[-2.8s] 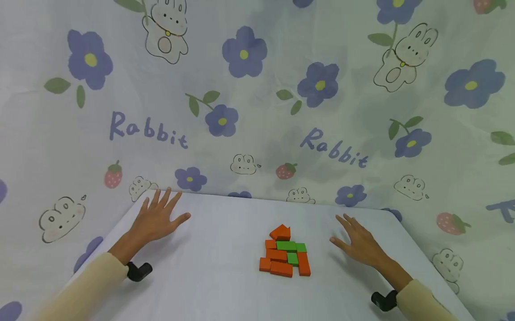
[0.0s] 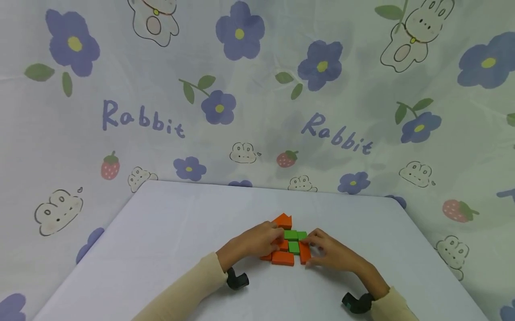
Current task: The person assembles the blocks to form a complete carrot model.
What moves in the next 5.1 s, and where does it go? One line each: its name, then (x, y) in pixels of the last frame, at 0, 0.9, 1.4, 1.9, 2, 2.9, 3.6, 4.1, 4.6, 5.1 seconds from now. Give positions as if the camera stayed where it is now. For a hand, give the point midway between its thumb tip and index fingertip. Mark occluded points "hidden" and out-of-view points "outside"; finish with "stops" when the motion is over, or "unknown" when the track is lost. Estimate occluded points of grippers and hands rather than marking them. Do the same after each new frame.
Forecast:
orange rectangular block: (282, 245) (266, 234) (232, 222) (226, 225) (226, 227) (223, 231) stops
orange rectangular block: (305, 252) (305, 253) (304, 253) (304, 254) (304, 254) (304, 254) (304, 253) (304, 245) (262, 223) (238, 226)
left hand: (276, 250) (267, 238) (231, 227) (224, 229) (225, 229) (218, 234) stops
right hand: (299, 258) (299, 257) (298, 257) (299, 258) (299, 258) (299, 259) (299, 258) (299, 249) (257, 229) (232, 229)

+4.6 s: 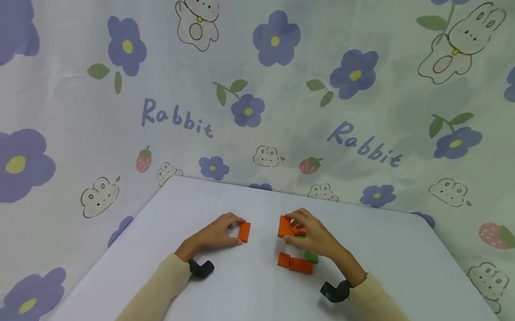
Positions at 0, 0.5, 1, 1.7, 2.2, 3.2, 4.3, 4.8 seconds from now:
orange rectangular block: (284, 226) (259, 227) (254, 234) stops
orange rectangular block: (301, 265) (301, 265) (301, 265) (301, 265) (301, 265) (302, 264) (305, 277) (305, 274)
right hand: (279, 232) (253, 230) (247, 236) (248, 236) (251, 232) (298, 264) (301, 285) (301, 279)

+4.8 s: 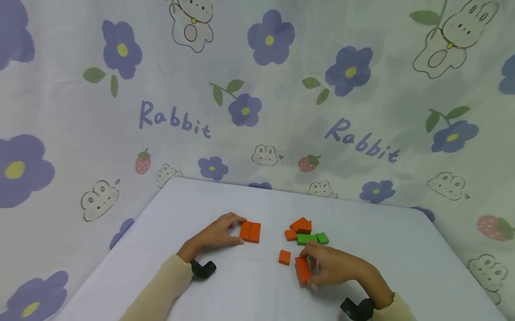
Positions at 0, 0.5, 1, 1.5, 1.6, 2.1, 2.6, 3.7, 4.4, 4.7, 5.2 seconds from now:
orange rectangular block: (303, 271) (297, 244) (288, 232) (277, 226) (274, 226) (265, 233) stops
right hand: (301, 276) (293, 248) (284, 236) (271, 230) (269, 229) (260, 235) (258, 238) (259, 239) (259, 238) (261, 236) (284, 251)

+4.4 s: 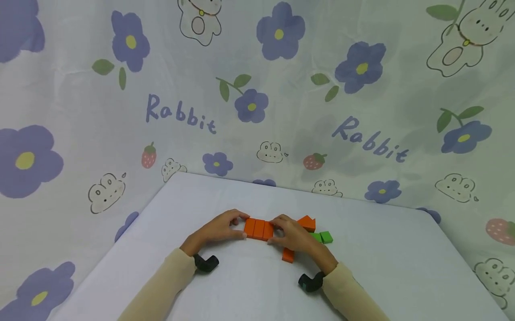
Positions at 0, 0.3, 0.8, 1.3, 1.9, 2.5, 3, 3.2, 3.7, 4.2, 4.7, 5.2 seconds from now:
small orange square block: (288, 255) (288, 255) (288, 255) (288, 254) (288, 255) (286, 253) (275, 243) (265, 242) (255, 241) stops
right hand: (263, 236) (265, 233) (289, 249) (285, 260) (284, 260) (284, 258) (274, 247) (262, 246) (251, 244) stops

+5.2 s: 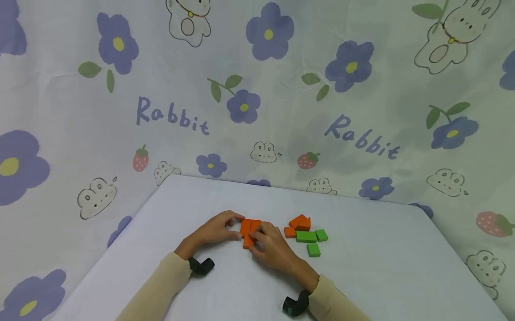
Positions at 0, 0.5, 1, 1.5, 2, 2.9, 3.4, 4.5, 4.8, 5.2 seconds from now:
small orange square block: (290, 232) (290, 232) (290, 232) (289, 232) (287, 232) (267, 236) (260, 243) stops
right hand: (245, 245) (244, 243) (286, 232) (283, 236) (283, 234) (263, 240) (254, 247) stops

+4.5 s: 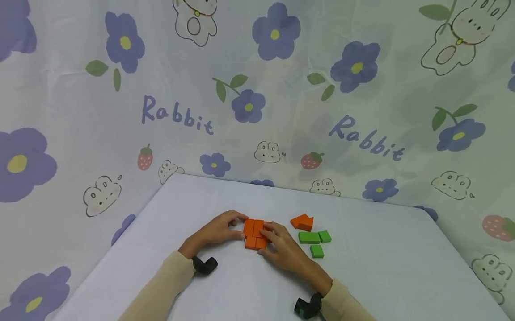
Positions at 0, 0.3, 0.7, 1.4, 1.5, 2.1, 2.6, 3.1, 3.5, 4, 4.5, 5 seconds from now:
orange rectangular block: hidden hidden hidden hidden hidden (298, 221) (290, 221) (287, 219) (282, 215) (266, 230) (252, 251) (253, 252)
right hand: (255, 244) (254, 244) (254, 245) (255, 245) (255, 242) (294, 224) (285, 221) (283, 223) (279, 219) (263, 236) (251, 254) (250, 256)

